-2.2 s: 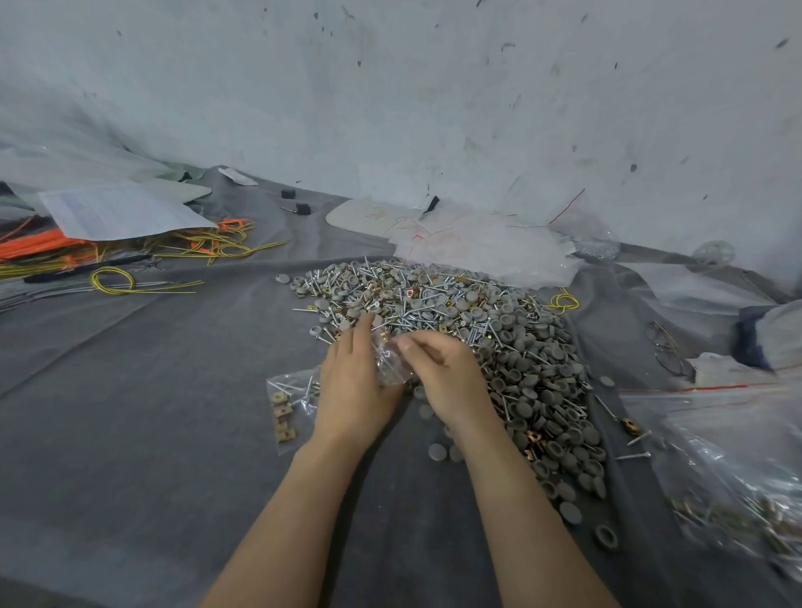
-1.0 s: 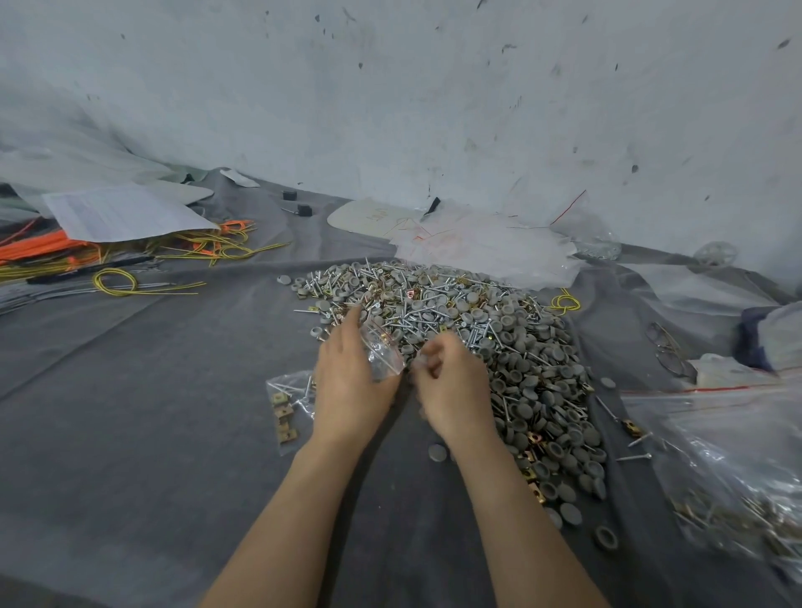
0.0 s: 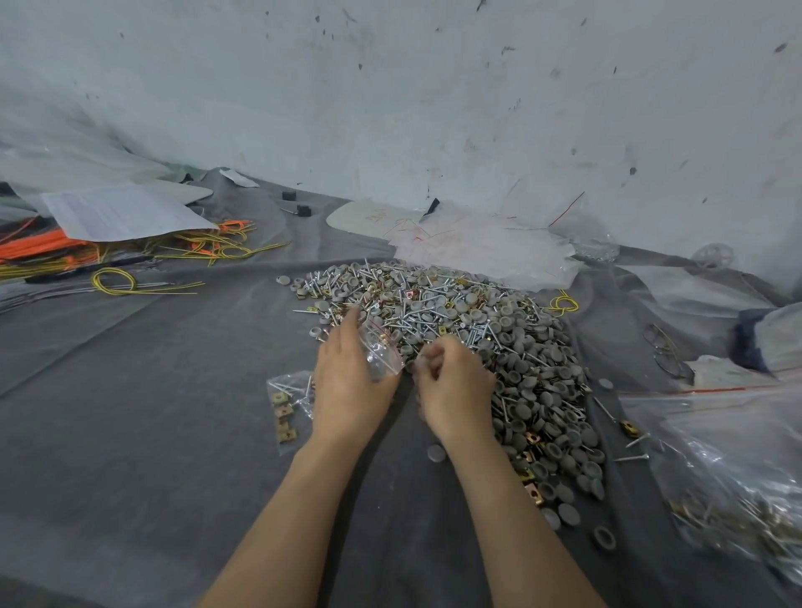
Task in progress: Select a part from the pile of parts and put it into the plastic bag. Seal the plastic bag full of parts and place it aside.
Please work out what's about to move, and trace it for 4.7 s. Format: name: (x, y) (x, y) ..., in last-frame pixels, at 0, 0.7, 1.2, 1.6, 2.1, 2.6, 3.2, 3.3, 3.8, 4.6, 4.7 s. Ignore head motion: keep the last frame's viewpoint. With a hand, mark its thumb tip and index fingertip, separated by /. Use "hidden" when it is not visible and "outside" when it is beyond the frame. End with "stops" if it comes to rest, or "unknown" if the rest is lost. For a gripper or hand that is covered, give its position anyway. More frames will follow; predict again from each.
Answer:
small clear zip bag filled with parts: (321, 391) (320, 391) (325, 389) (370, 331) (535, 357) (553, 393) (547, 383) (576, 381) hidden hidden hidden
left hand: (393, 358)/(353, 302) (391, 352)/(346, 301) (393, 363)/(355, 300) (403, 326)/(337, 249) (510, 274)/(507, 289) (555, 304)/(550, 314) (540, 302)/(536, 314) (553, 290)/(556, 305) outside (449, 203)/(445, 205) (438, 206)/(433, 210)
right hand: (417, 353)/(421, 350) (414, 372)/(417, 359) (377, 328)/(377, 325) (386, 284)/(387, 288) (569, 277)/(566, 257) (554, 304)/(556, 306) (614, 342)/(616, 345) (666, 357)/(659, 361) outside (473, 228)/(474, 254) (445, 247)/(456, 272)

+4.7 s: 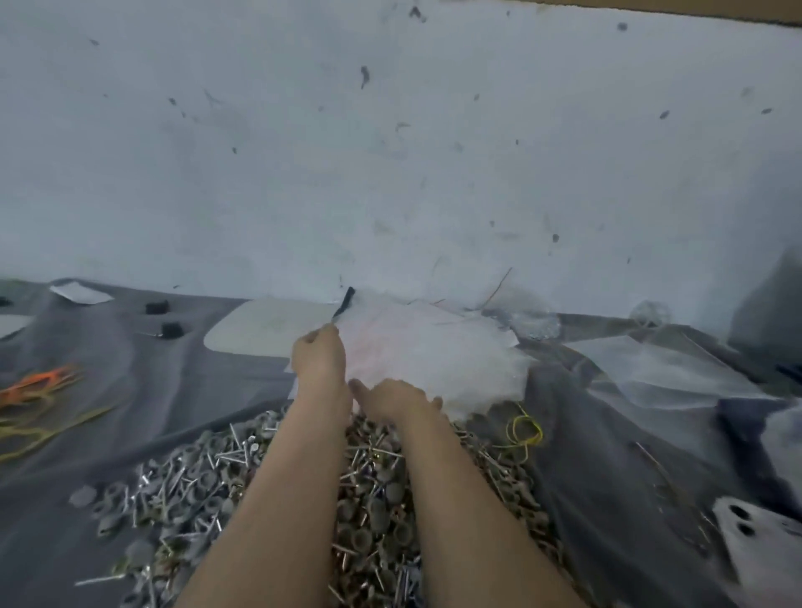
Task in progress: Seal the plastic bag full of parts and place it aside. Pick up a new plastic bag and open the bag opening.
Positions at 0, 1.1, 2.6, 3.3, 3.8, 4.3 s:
left hand: (332, 332)/(330, 332) outside outside outside outside outside
right hand: (354, 380)/(376, 402) outside outside outside outside outside

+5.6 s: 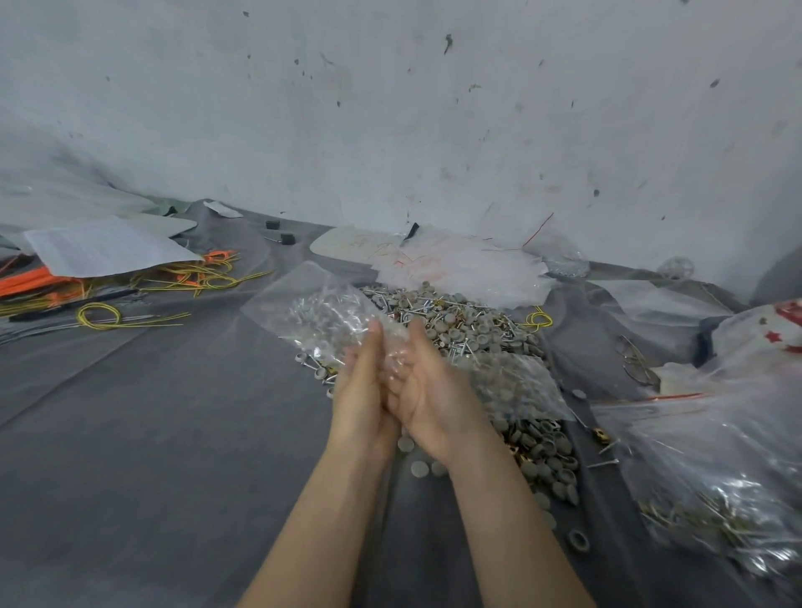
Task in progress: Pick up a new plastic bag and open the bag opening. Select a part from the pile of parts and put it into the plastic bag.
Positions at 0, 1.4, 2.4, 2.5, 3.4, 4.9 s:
small clear zip bag with red seal line: (326, 320) (296, 418) (297, 421) (296, 422) (292, 422) (288, 426)
left hand: (387, 323)/(400, 327) (383, 388)/(351, 342) (381, 390)/(351, 339) (377, 388)/(349, 338) (373, 386)/(344, 341) (369, 385)/(337, 343)
right hand: (406, 317)/(356, 332) (404, 365)/(408, 361) (379, 359)/(380, 360) (379, 359)/(367, 356) (379, 361)/(372, 357) (384, 379)/(382, 378)

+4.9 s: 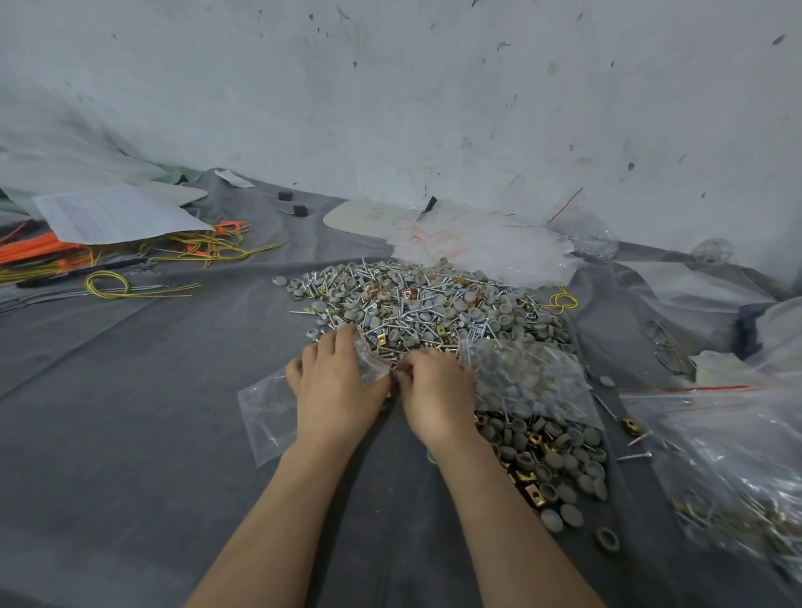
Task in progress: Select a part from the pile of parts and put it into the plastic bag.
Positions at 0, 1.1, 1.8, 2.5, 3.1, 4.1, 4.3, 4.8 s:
left hand: (384, 364)/(351, 319) (383, 367)/(355, 321) (386, 363)/(355, 316) (383, 361)/(351, 315) (371, 356)/(333, 313) (371, 358)/(337, 317) (378, 359)/(345, 318) (360, 352)/(322, 313)
right hand: (399, 359)/(397, 357) (425, 341)/(421, 333) (421, 379)/(423, 377) (413, 330)/(404, 332) (389, 386)/(392, 371) (398, 357)/(399, 349) (390, 341)/(389, 337) (381, 374)/(377, 363)

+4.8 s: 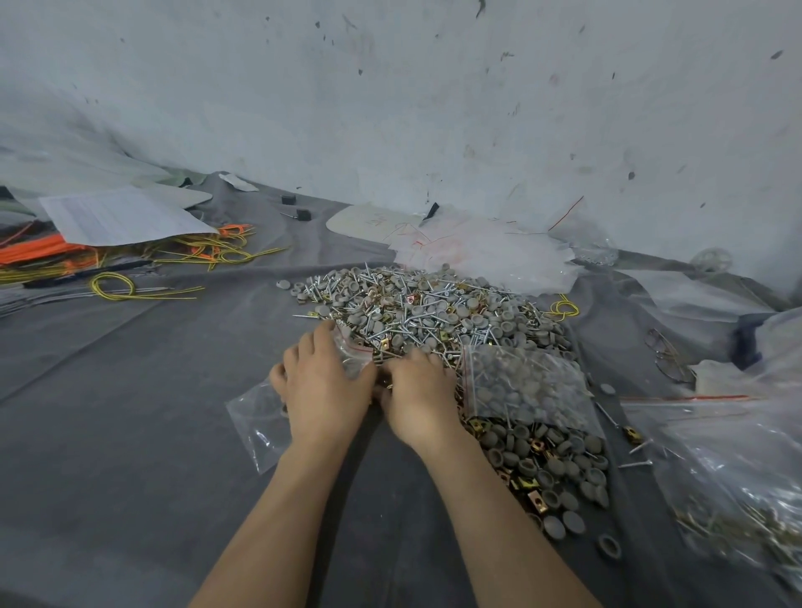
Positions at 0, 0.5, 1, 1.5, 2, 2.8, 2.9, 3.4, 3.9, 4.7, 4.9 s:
small clear zip bag with red seal line: (288, 406) (288, 406) (299, 402) (388, 338) (406, 407) (388, 371) (391, 369) (399, 370) (388, 380) (373, 388) (374, 387)
left hand: (364, 357)/(327, 318) (368, 358)/(329, 319) (380, 359)/(349, 316) (430, 334)/(398, 287) (444, 376)/(403, 310) (356, 355)/(349, 341) (367, 352)/(361, 342) (402, 342)/(405, 339) (369, 353)/(373, 350) (344, 356)/(354, 361) (338, 360)/(350, 364)
right hand: (384, 379)/(379, 367) (381, 369)/(383, 360) (402, 323)/(404, 317) (470, 318)/(459, 313) (448, 390)/(431, 398) (439, 363)/(418, 368) (429, 372)/(412, 360) (397, 395)/(391, 385) (415, 410)/(400, 398) (400, 418)/(394, 410) (399, 413)/(398, 408)

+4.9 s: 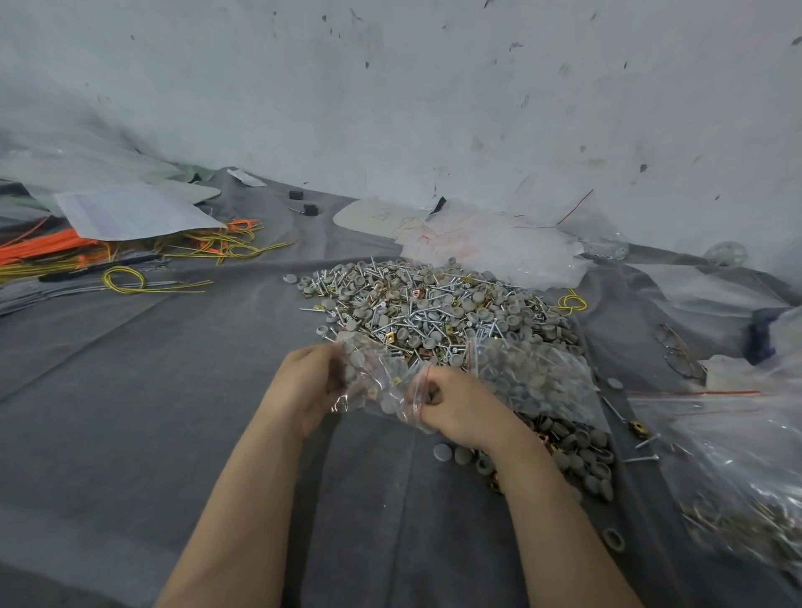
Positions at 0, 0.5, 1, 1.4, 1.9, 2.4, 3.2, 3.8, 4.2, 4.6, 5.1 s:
small clear zip bag with red seal line: (378, 380) (386, 380) (386, 378) (387, 378) (384, 379) (388, 377) (391, 372) (389, 355) (382, 351) (369, 347) (359, 348)
left hand: (343, 353)/(355, 357) (364, 372)/(371, 366) (371, 365)/(368, 354) (368, 360)/(365, 359) (359, 365)/(362, 360) (364, 385)/(374, 352) (399, 402)/(385, 358) (381, 360)/(382, 363) (390, 380)/(387, 369) (375, 370)/(380, 360) (359, 367)/(369, 367)
right hand: (403, 405)/(402, 400) (405, 402)/(401, 397) (405, 402)/(398, 397) (409, 407)/(398, 402) (413, 406)/(400, 401) (410, 405)/(401, 401) (404, 397)/(406, 398) (411, 377)/(404, 377) (387, 374)/(389, 369) (390, 383)/(385, 378) (410, 343)/(415, 357)

